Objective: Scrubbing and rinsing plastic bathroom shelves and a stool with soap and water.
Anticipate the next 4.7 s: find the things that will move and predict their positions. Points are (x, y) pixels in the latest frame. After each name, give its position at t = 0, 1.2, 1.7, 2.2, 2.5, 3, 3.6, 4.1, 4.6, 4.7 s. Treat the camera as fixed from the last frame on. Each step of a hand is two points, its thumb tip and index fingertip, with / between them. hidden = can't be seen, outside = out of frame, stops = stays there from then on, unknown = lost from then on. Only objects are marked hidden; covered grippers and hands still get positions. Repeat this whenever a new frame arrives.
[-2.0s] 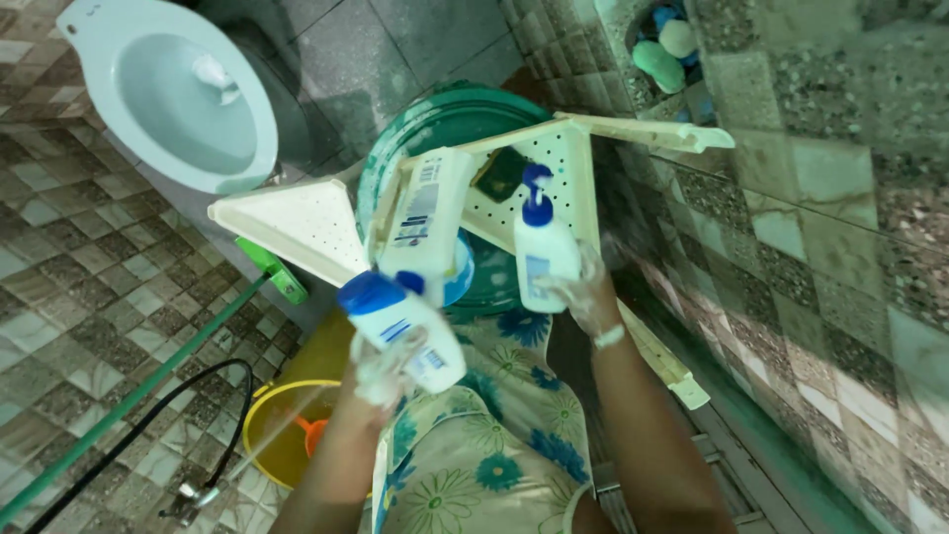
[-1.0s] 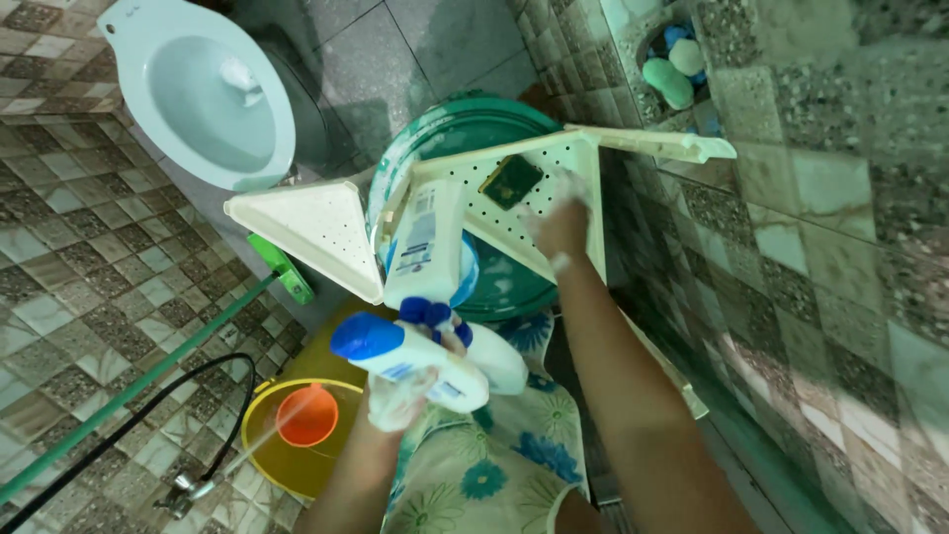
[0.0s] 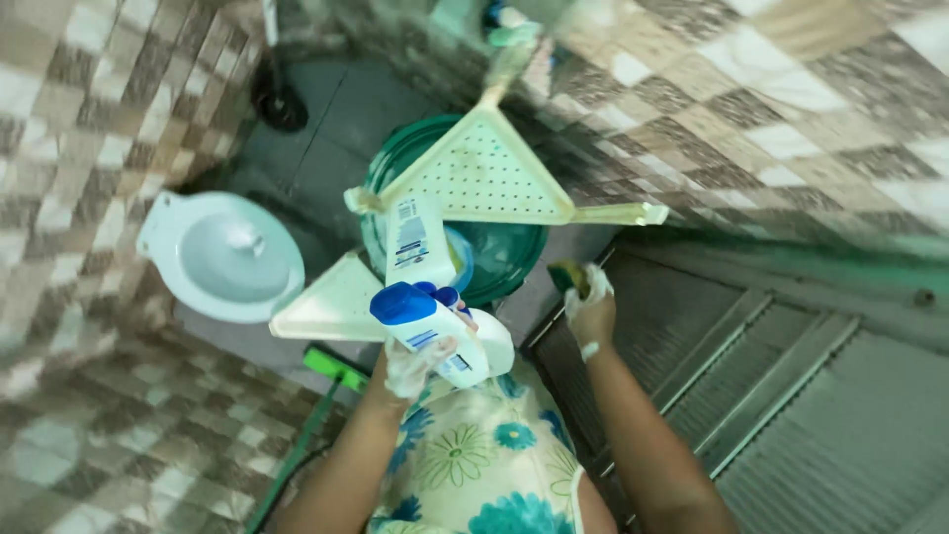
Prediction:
large white lotion bottle: (417, 242) outside (631, 458) (417, 401) (371, 414) outside outside outside outside outside
white pump bottle with green label: (494, 341) (607, 458) hidden hidden hidden hidden hidden outside (603, 406) (606, 412)
white shampoo bottle with blue cap: (430, 332) (599, 404) (527, 388) (491, 389) (488, 405) (475, 451) outside outside (638, 510) (642, 515)
gray metal door: (793, 415) (793, 415) (729, 476) (764, 439) (769, 423) (826, 434) (795, 332) (692, 114) (729, 215) (729, 215)
left hand: (453, 344)/(452, 301) (604, 426)/(616, 406) (539, 414)/(552, 385) (500, 422)/(507, 388) (493, 441)/(496, 408) (505, 484)/(493, 447) outside outside (627, 482)/(668, 493) (633, 484)/(674, 499)
right hand: (571, 289)/(587, 266) (532, 484)/(538, 473) (526, 481)/(526, 472) (547, 439)/(547, 423) (541, 403)/(542, 381) (555, 384)/(552, 369) (548, 396)/(547, 381) (570, 378)/(586, 359) (614, 418)/(648, 408) (627, 430)/(653, 421)

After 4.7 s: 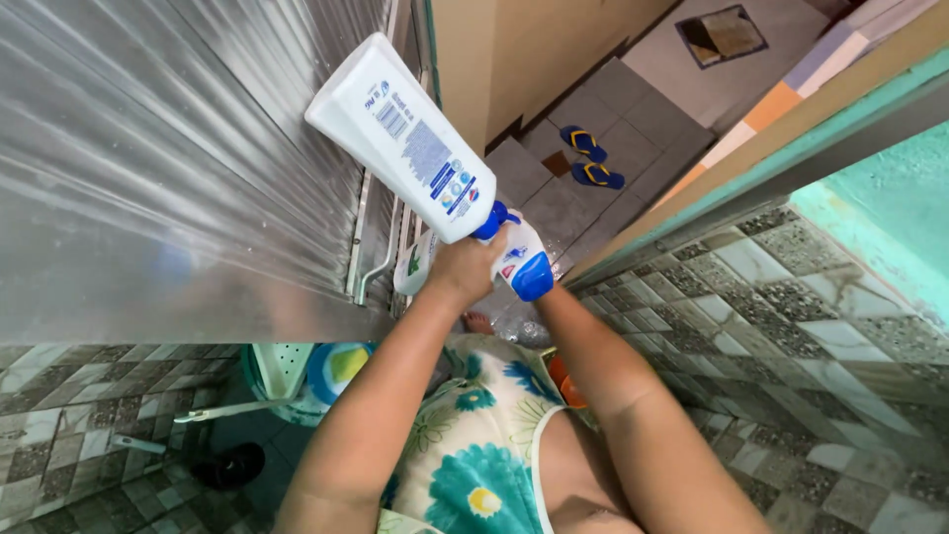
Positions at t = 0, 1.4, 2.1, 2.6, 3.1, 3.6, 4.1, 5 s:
large white lotion bottle: (406, 142) (454, 222) (510, 227) (550, 224) (546, 123) stops
white pump bottle with green label: (415, 267) (442, 191) (470, 183) (508, 194) (515, 170) (522, 147) (564, 128) (608, 105)
white shampoo bottle with blue cap: (520, 258) (513, 184) (544, 179) (546, 165) (533, 154) (548, 152) (534, 159) (519, 176)
dark green and yellow scouring sponge: hidden (570, 217) (494, 161) stops
left hand: (490, 259)/(509, 230) (507, 199)/(515, 166) (540, 184)/(547, 171) (551, 175)/(545, 145) (540, 160)/(532, 150) (548, 161)/(541, 147) (542, 167)/(534, 156) (519, 180)/(511, 169)
right hand: (486, 250)/(486, 226) (562, 154)/(567, 149) (527, 144)/(514, 153) (565, 145)/(555, 152) (558, 189)/(556, 199) (540, 155)/(514, 174) (556, 144)/(549, 149) (522, 179)/(518, 183)

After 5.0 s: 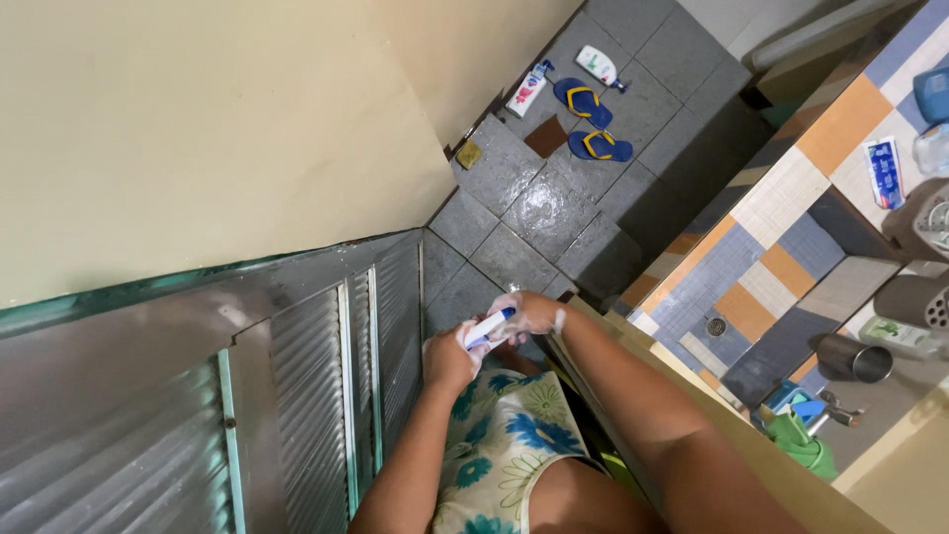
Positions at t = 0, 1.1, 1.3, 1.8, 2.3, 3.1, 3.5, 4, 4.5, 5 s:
white shampoo bottle with blue cap: (488, 328) (620, 101) (620, 101) (620, 101) (620, 101) hidden hidden hidden hidden hidden
gray metal door: (230, 408) (230, 408) (230, 408) (230, 408) (205, 353) (604, 247) (602, 202) stops
left hand: (487, 344)/(478, 321) (457, 387)/(440, 368) (453, 406)/(430, 384) (433, 511)/(407, 485) outside outside outside (276, 509)/(269, 507) outside outside
right hand: (492, 337)/(488, 322) (463, 331)/(464, 325) (446, 361)/(445, 354) outside/(401, 531) outside outside outside (251, 515)/(259, 506) (264, 483)/(273, 472) (341, 381)/(356, 364)

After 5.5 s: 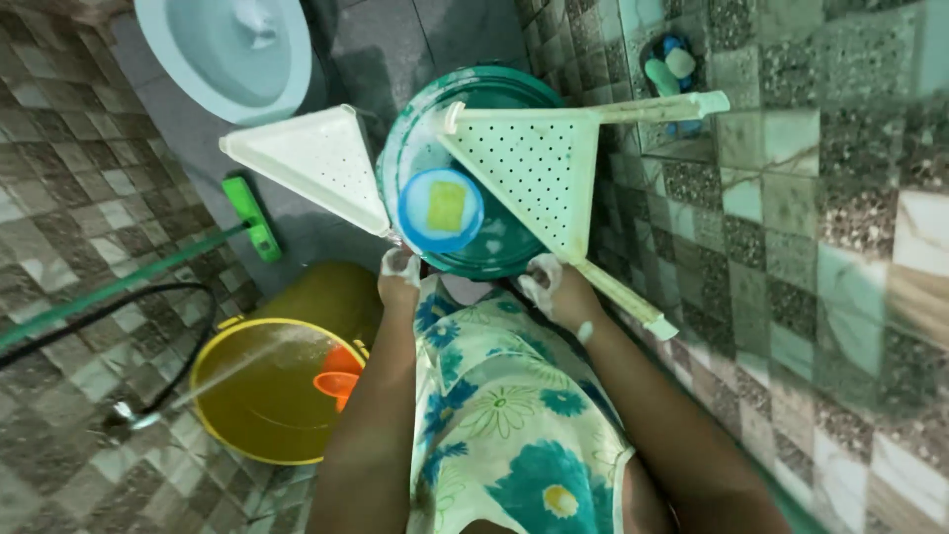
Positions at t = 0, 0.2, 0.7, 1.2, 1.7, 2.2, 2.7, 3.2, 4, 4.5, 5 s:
black handheld hose sprayer: hidden hidden hidden hidden hidden hidden hidden outside (442, 321) (596, 325) (616, 316)
left hand: (413, 253)/(402, 247) (426, 256)/(415, 249) (398, 260)/(409, 272) (320, 333)/(316, 329) outside unknown
right hand: (523, 281)/(531, 273) (531, 278)/(541, 264) (631, 266)/(639, 261) (508, 302)/(510, 286) outside unknown

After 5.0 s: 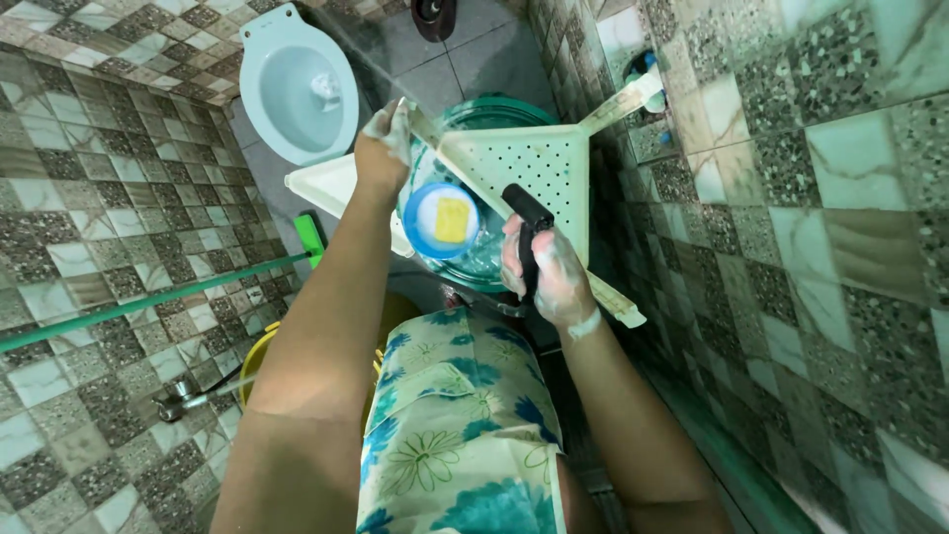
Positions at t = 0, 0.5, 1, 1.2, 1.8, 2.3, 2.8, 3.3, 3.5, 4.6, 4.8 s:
black handheld hose sprayer: (529, 225) (520, 267) (542, 276) (534, 298) (558, 333) (548, 314) (584, 300) (578, 306) (542, 306) (603, 261) (568, 255)
cream triangular shelf with legs: (531, 172) (530, 176) (527, 179) (527, 179) (534, 180) (541, 168) (529, 156) (529, 149) (532, 149) (512, 143) (505, 138)
left hand: (403, 108)/(407, 101) (406, 117)/(400, 103) (422, 154)/(402, 127) (421, 152)/(382, 114) (437, 132)/(432, 119) (442, 86)/(455, 89) (415, 116)/(414, 114) (403, 111)/(403, 108) (395, 114)/(402, 110) (405, 120)/(413, 120) (407, 118)/(413, 115)
right hand: (553, 239)/(509, 229) (525, 282)/(514, 275) (535, 297)/(548, 276) (532, 317)/(542, 296) (554, 355)/(562, 334) (550, 341)/(557, 315) (585, 316)/(573, 304) (578, 323)/(586, 305) (544, 321)/(550, 302) (590, 265)/(594, 273) (569, 253)/(573, 264)

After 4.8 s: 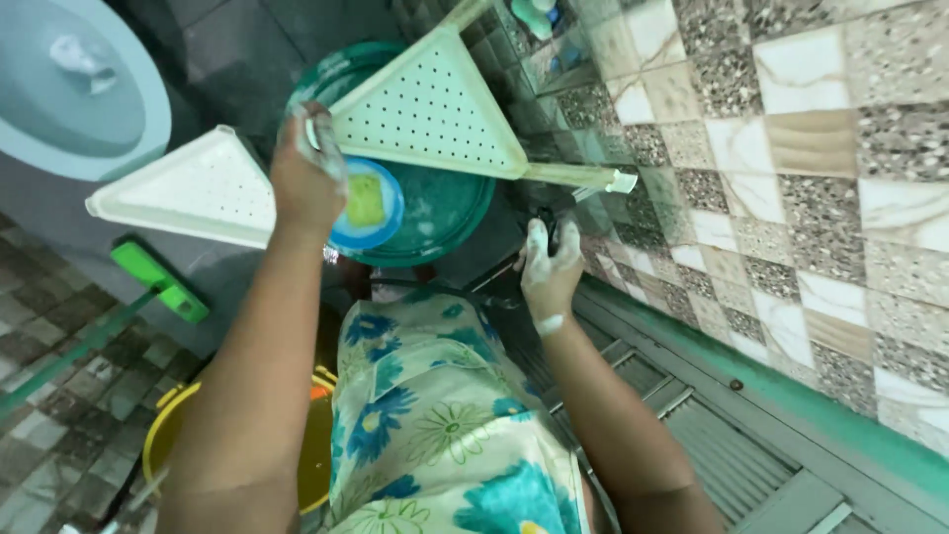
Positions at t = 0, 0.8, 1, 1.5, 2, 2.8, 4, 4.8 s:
black handheld hose sprayer: (546, 225) (511, 230) (512, 233) (453, 245) (481, 245) (539, 259) (603, 274) (608, 264)
cream triangular shelf with legs: (430, 113) (428, 114) (426, 111) (425, 118) (426, 120) (429, 116) (406, 121) (423, 95)
left hand: (321, 115)/(323, 109) (334, 106)/(331, 100) (335, 107)/(334, 101) (337, 108)/(334, 104) (336, 110)/(336, 105) (337, 103)/(336, 100) (509, 204)/(506, 181) (539, 128)/(529, 120)
right hand: (536, 221)/(541, 230) (490, 235)/(504, 225) (487, 241)/(498, 237) (443, 276)/(453, 256) (470, 271)/(473, 259) (545, 271)/(528, 258) (613, 285)/(588, 279) (622, 276)/(591, 264)

